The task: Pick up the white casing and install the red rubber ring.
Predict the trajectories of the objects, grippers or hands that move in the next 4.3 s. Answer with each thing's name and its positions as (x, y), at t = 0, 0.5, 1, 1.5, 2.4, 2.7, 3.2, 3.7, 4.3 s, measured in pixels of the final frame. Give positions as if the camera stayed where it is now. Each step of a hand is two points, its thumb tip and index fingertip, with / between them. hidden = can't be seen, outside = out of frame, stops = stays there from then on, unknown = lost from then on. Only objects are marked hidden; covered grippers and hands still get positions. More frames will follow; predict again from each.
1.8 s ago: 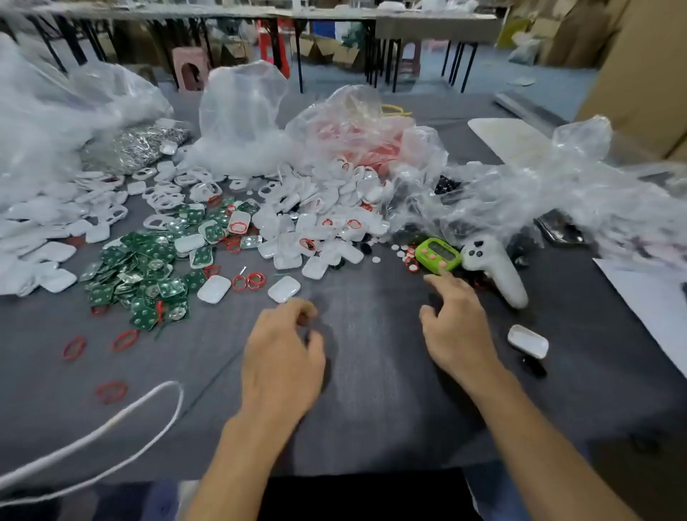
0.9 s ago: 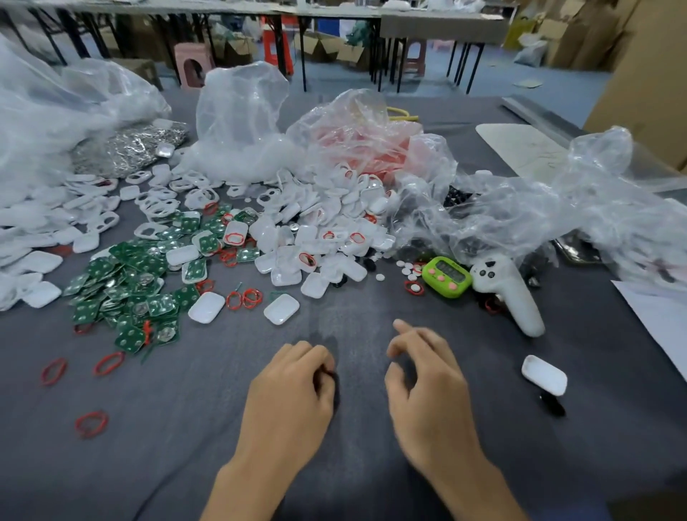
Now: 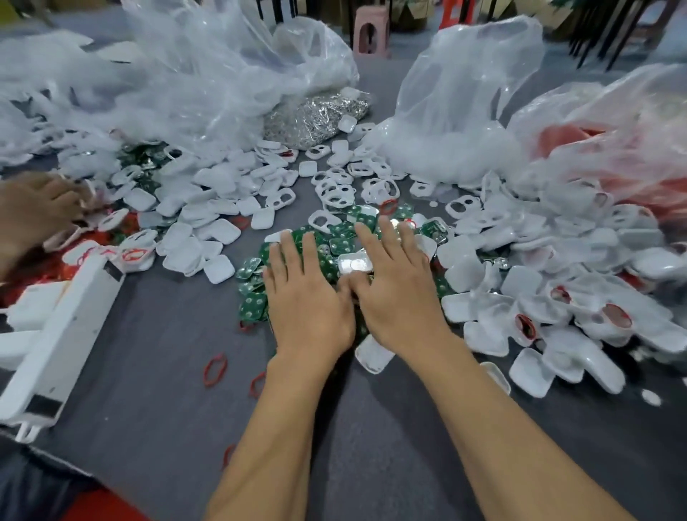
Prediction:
white casing with holes: hidden hidden hidden hidden hidden hidden (609, 323) (623, 338) (491, 262)
bunch of white casings: (349, 188) (352, 172) (429, 186) (504, 212) stops
left hand: (342, 268)/(301, 231) (364, 185)/(326, 156) (436, 207)/(423, 187) (355, 146)/(338, 145) (431, 179)/(439, 174) (450, 223)/(463, 214) (604, 301)/(637, 292) (641, 342)/(655, 298) (492, 272)/(502, 271)
right hand: (354, 266)/(359, 226) (404, 287)/(402, 279) (417, 276)/(410, 269) (427, 264)/(423, 266) (525, 221)/(509, 229) (535, 281)/(533, 273) (602, 322)/(602, 307) (620, 319)/(617, 329) (678, 335)/(677, 320)

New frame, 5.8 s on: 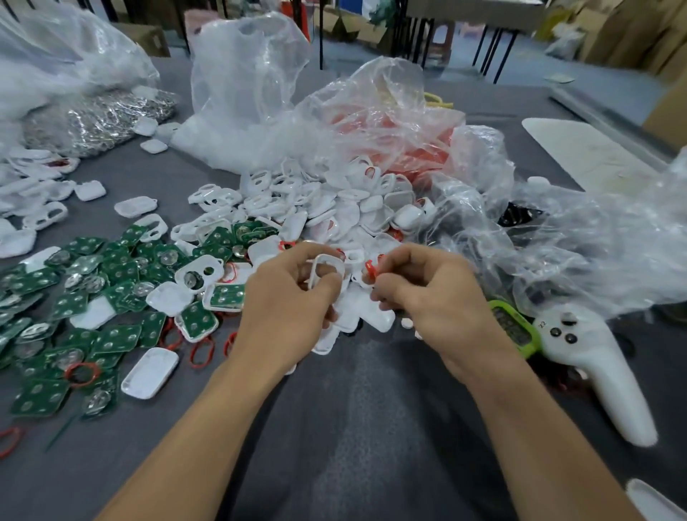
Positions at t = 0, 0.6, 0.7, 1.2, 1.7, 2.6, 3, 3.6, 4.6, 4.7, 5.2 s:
white casing with holes: (326, 272) (342, 277) (348, 282) (350, 283) (365, 276) (349, 284) (353, 285) (352, 290) (349, 280) stops
red rubber ring: (371, 270) (353, 282) (359, 285) (361, 286) (361, 285) (360, 283) (363, 282) (361, 280) (365, 272) (363, 274) (361, 278)
left hand: (331, 276)/(346, 253) (343, 285)/(359, 266) (352, 286)/(366, 268) (352, 291)/(374, 273) (370, 277)/(372, 248) (360, 300)/(367, 266) (371, 300)/(379, 265) (359, 301)/(373, 268) (350, 278)/(358, 259) (350, 284)/(357, 260) (361, 290)/(368, 256)
right hand: (379, 283)/(376, 280) (357, 271)/(357, 270) (362, 271)/(365, 263) (364, 273)/(364, 271) (375, 262)/(368, 263) (364, 274)/(367, 280) (368, 274)/(367, 272) (361, 297)/(369, 275) (370, 290)/(368, 282) (371, 289)/(367, 283) (361, 282)/(361, 240)

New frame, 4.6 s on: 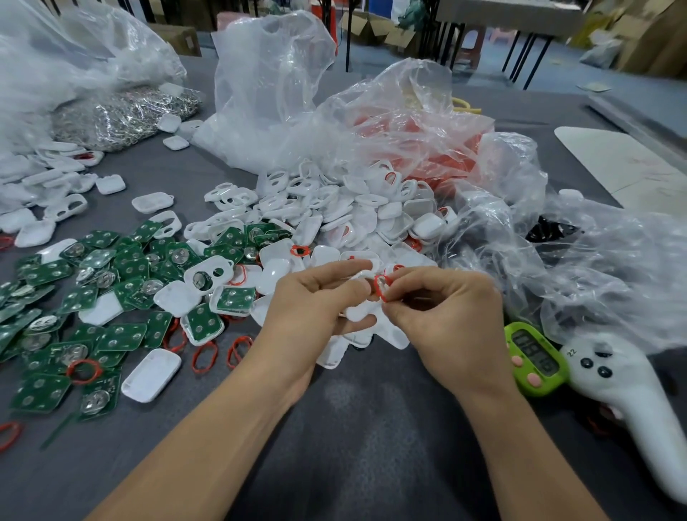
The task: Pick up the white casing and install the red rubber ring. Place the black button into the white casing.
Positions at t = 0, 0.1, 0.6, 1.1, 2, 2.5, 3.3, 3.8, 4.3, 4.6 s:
white casing with holes: (361, 292) (359, 292) (363, 292) (359, 304) (367, 294) (367, 309) (357, 304) (357, 312) (353, 281) (328, 271)
red rubber ring: (379, 286) (377, 288) (374, 292) (372, 299) (380, 287) (377, 298) (363, 294) (360, 282) (357, 271) (330, 261)
left hand: (363, 290)/(372, 270) (362, 297)/(371, 271) (373, 305)/(382, 268) (359, 321)/(378, 282) (359, 305)/(378, 268) (356, 328)/(387, 292) (355, 294)/(364, 281) (356, 315)/(395, 274) (349, 289)/(367, 280) (338, 277)/(341, 273)
right hand: (383, 305)/(381, 297) (384, 303)/(380, 298) (374, 295)/(377, 252) (371, 313)/(370, 288) (376, 286)/(387, 270) (367, 312)/(387, 299) (369, 296)/(371, 282) (364, 294)/(358, 285) (479, 227)/(472, 249) (549, 233)/(542, 235)

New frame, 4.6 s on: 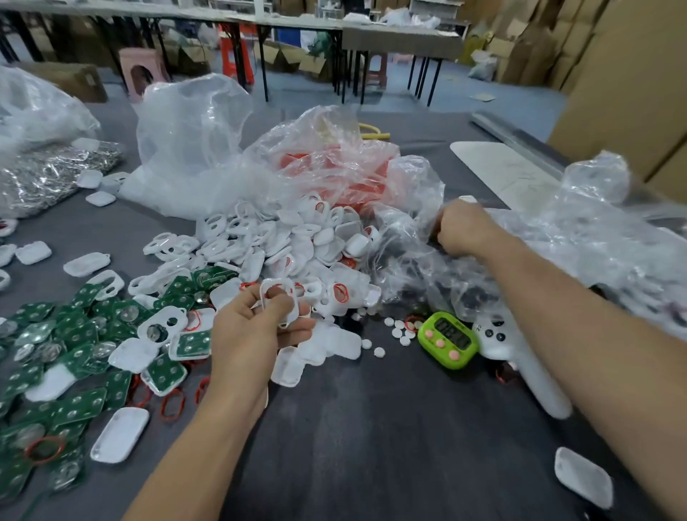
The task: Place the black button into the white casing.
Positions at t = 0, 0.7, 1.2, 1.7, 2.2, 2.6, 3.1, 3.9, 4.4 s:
white casing with holes: (278, 300) (273, 298) (283, 299) (288, 302) (291, 304) (302, 330) (270, 308) (271, 317) (286, 321)
red rubber ring: (278, 291) (273, 290) (283, 292) (289, 294) (292, 297) (305, 325) (268, 303) hidden hidden
black oval button: hidden hidden hidden hidden hidden hidden (332, 292) (297, 305) (369, 307)
handful of black buttons: hidden hidden hidden (419, 261) (456, 212) (346, 335) (328, 360) stops
clear bag of black buttons: (440, 263) (426, 256) (423, 263) (432, 277) (432, 250) stops
left hand: (287, 304)/(289, 299) (282, 302)/(286, 299) (289, 303)/(296, 298) (294, 305)/(301, 297) (300, 306)/(305, 304) (305, 326)/(303, 353) (275, 320)/(277, 312) (280, 312)/(280, 312) (294, 319)/(291, 316)
right hand: (451, 235)/(447, 238) (398, 237)/(406, 238) (423, 257)/(421, 268) (401, 261)/(399, 257) (437, 196)/(440, 201) (346, 313)/(336, 314) (332, 295)/(328, 284) (305, 305)/(302, 291) (346, 292)/(347, 291)

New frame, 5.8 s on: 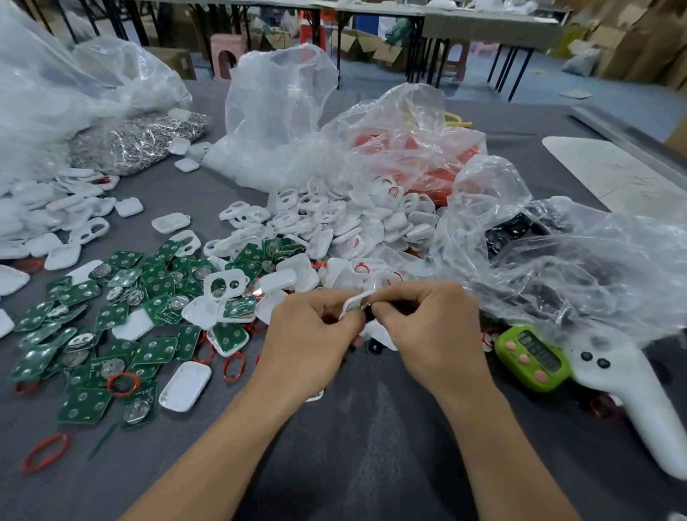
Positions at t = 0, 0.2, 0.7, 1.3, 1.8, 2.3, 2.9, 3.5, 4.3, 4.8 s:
white casing with holes: (355, 303) (354, 305) (348, 309) (355, 310) (356, 307) (342, 301) (193, 235) (137, 224) (180, 226) (273, 260)
black oval button: (368, 310) (362, 306) (355, 306) (357, 301) (356, 297) (340, 292) (189, 226) (134, 217) (177, 218) (269, 251)
left hand: (357, 310)/(381, 297) (356, 317)/(372, 314) (356, 313)/(375, 311) (356, 300)/(376, 284) (355, 298)/(374, 290) (343, 304)/(371, 283) (179, 230)/(212, 223) (118, 219)/(151, 202) (160, 217)/(196, 209) (261, 249)/(290, 238)
right hand: (372, 302)/(362, 278) (367, 299)/(368, 296) (359, 296)/(363, 303) (362, 304)/(362, 301) (362, 302)/(354, 301) (349, 287)/(345, 286) (262, 235)/(248, 238) (245, 246)/(237, 243) (329, 308)/(294, 281) (425, 336)/(410, 316)

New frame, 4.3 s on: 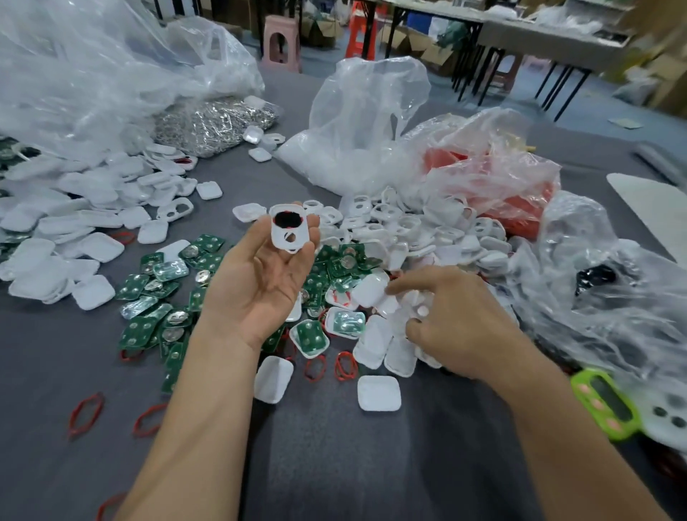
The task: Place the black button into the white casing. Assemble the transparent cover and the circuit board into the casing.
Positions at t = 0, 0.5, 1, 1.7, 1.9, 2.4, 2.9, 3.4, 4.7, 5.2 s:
white casing with holes: (289, 228) (376, 274) (400, 293) (429, 305) (451, 303) (445, 303) (450, 311) (449, 307) (462, 316) (399, 264)
black oval button: (288, 219) (374, 265) (400, 284) (426, 296) (443, 297) (437, 301) (444, 310) (441, 306) (453, 312) (390, 262)
small round white button: hidden hidden (500, 385) (506, 359) (475, 314) hidden hidden hidden hidden (409, 268)
left hand: (274, 217)/(305, 213) (366, 262)/(395, 256) (394, 279)/(423, 277) (424, 295)/(445, 280) (453, 316)/(457, 274) (441, 333)/(449, 285) (448, 341)/(452, 294) (448, 341)/(450, 293) (474, 341)/(471, 292) (398, 291)/(394, 243)
right hand: (414, 326)/(381, 294) (502, 367)/(490, 345) (504, 388)/(508, 380) (514, 348)/(504, 363) (475, 312)/(479, 314) (458, 294)/(459, 304) (461, 290)/(465, 310) (451, 292)/(463, 301) (457, 311)/(468, 333) (424, 372)/(424, 352)

